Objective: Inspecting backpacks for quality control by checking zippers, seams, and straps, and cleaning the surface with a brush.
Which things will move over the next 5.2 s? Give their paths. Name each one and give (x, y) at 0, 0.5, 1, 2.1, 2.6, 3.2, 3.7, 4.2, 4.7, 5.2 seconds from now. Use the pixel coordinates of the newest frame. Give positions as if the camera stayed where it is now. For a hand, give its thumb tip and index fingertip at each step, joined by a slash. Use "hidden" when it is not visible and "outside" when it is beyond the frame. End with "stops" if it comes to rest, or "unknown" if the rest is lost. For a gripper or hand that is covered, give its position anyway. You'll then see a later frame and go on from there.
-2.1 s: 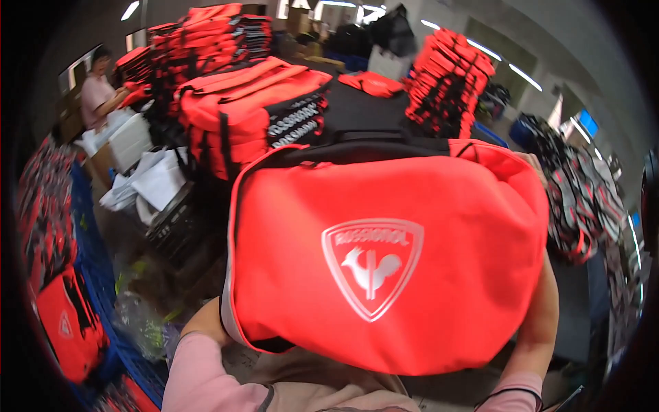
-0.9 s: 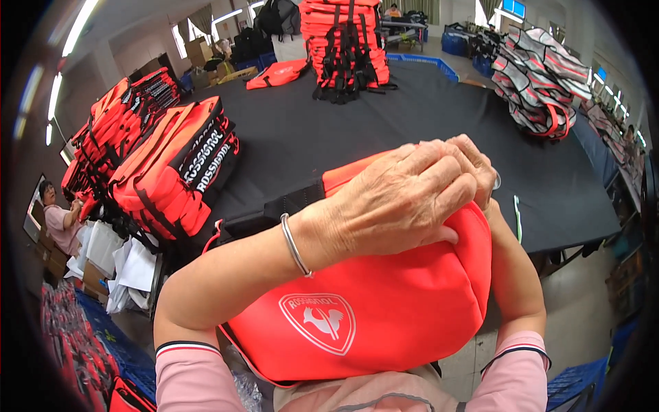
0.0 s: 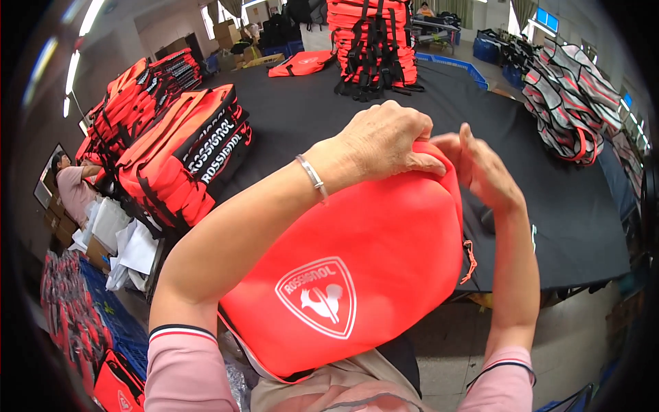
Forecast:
neon red Rossignol backpack: (345, 257) (362, 252) (356, 234) (297, 345) (308, 312) (301, 270) (306, 272) (347, 250) (355, 250) (330, 234)
left hand: (443, 171)/(414, 142) (392, 167)/(382, 173) (324, 135)/(340, 99) (294, 409)/(336, 339) (291, 366)/(314, 326) (110, 165)/(175, 90) (345, 274)/(322, 231) (389, 320)/(391, 241) (378, 301)/(396, 242) (216, 163)/(235, 165)
right hand: (440, 144)/(424, 145) (434, 175)/(435, 188) (422, 123)/(423, 97) (266, 257)/(364, 291) (238, 218)/(307, 227) (412, 157)/(418, 183) (376, 159)/(348, 188) (376, 178)/(372, 188) (396, 182)/(393, 167) (492, 171)/(488, 171)

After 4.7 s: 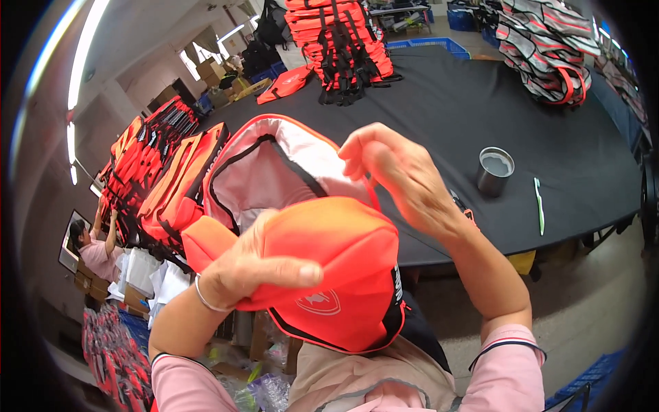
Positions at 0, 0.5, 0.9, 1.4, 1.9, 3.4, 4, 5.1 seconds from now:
neon red Rossignol backpack: (309, 237) (310, 232) (292, 251) (245, 278) (274, 251) (305, 258) (304, 263) (318, 276)
left hand: (327, 273)/(352, 225) (212, 195)/(231, 194) (217, 214)/(255, 207) (206, 220)/(243, 232) (204, 331)/(215, 335) (328, 181)/(329, 174) (322, 182)/(329, 171) (347, 222)/(343, 225)
right hand: (336, 177)/(339, 165) (439, 140)/(446, 142) (339, 132)/(342, 109) (234, 232)/(230, 200) (314, 136)/(308, 103) (375, 217)/(369, 195) (392, 184)/(393, 179) (387, 186)/(394, 173)

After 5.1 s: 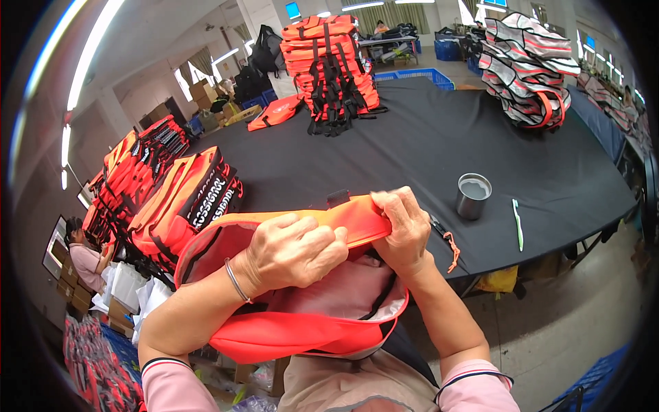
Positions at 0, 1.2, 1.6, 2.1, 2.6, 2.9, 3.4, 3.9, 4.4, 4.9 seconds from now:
neon red Rossignol backpack: (309, 288) (309, 270) (288, 281) (261, 289) (278, 270) (289, 275) (288, 282) (286, 287) (295, 292) (307, 289)
left hand: (335, 239)/(332, 241) (230, 232)/(230, 213) (245, 242)/(239, 231) (233, 261)/(230, 245) (230, 201)/(220, 198) (249, 221)/(239, 215) (250, 233)/(242, 227) (237, 245)/(229, 232) (248, 253)/(246, 248) (252, 270)/(245, 270)
right hand: (370, 208)/(376, 196) (387, 175)/(375, 165) (292, 198)/(289, 187) (246, 249)/(252, 222) (264, 187)/(254, 180) (281, 187)/(279, 178) (285, 204)/(283, 213) (264, 235)/(276, 214) (281, 159)/(289, 166) (336, 224)/(309, 210)

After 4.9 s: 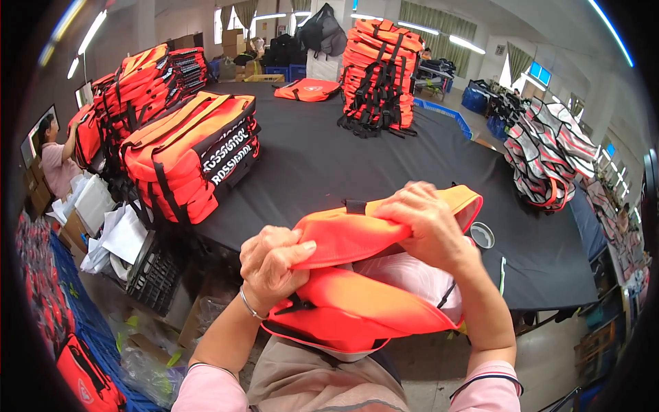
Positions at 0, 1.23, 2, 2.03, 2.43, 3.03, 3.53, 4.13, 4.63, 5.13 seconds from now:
neon red Rossignol backpack: (360, 280) (328, 238) (314, 258) (314, 256) (354, 232) (350, 234) (358, 253) (347, 216) (352, 217) (354, 217)
left hand: (300, 245)/(305, 244) (251, 155)/(251, 160) (232, 293)/(234, 286) (245, 300)/(241, 292) (262, 233)/(262, 228) (366, 320)/(368, 296) (335, 331)/(337, 307) (329, 223)/(345, 208) (331, 222)/(324, 227) (348, 242)/(352, 239)
right hand: (398, 227)/(386, 206) (426, 232)/(421, 214) (366, 238)/(371, 237) (368, 237)/(373, 235) (433, 204)/(442, 195) (387, 316)/(387, 299) (373, 338)/(369, 314) (359, 246)/(373, 234) (362, 233)/(368, 236) (393, 219)/(395, 205)

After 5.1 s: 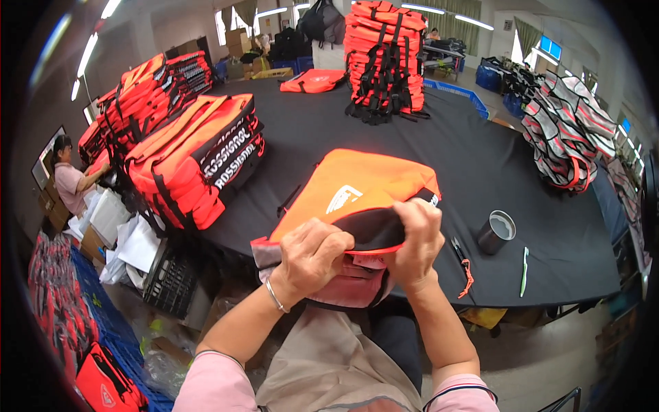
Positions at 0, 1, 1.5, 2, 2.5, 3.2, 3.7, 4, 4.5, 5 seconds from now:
neon red Rossignol backpack: (350, 216) (370, 238) (335, 233) (355, 240) (349, 240) (348, 241) (365, 229) (356, 239) (335, 271) (339, 276)
left hand: (347, 243)/(348, 241) (319, 299)/(320, 297) (325, 232)/(330, 226) (301, 186)/(291, 182) (303, 190)/(298, 196) (270, 194)/(266, 207) (200, 114)/(237, 56) (250, 92)/(249, 98) (273, 209)/(269, 193) (348, 199)/(352, 175)
right hand: (395, 216)/(396, 201) (346, 305)/(345, 302) (367, 239)/(365, 236) (384, 179)/(377, 188) (389, 197)/(388, 198) (418, 193)/(416, 185) (480, 154)/(476, 145) (464, 182)/(458, 183) (422, 221)/(423, 211) (425, 217)/(429, 197)

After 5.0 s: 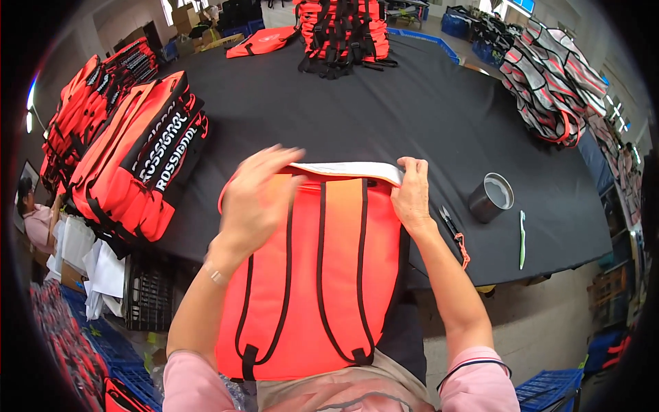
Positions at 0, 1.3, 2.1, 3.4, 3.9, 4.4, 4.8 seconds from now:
neon red Rossignol backpack: (309, 270) (353, 303) (377, 313) (330, 281) (303, 304) (309, 309) (300, 356)
left hand: (297, 188)/(297, 154) (389, 397)/(359, 385) (423, 306)/(417, 287) (281, 189)/(281, 185) (275, 220)/(287, 196) (270, 196)/(268, 195) (286, 301)/(306, 292)
right hand: (400, 184)/(402, 161) (410, 376)/(406, 362) (422, 246)/(424, 242) (438, 188)/(431, 196) (337, 234)/(356, 224) (300, 212)/(296, 196) (299, 288)/(331, 304)

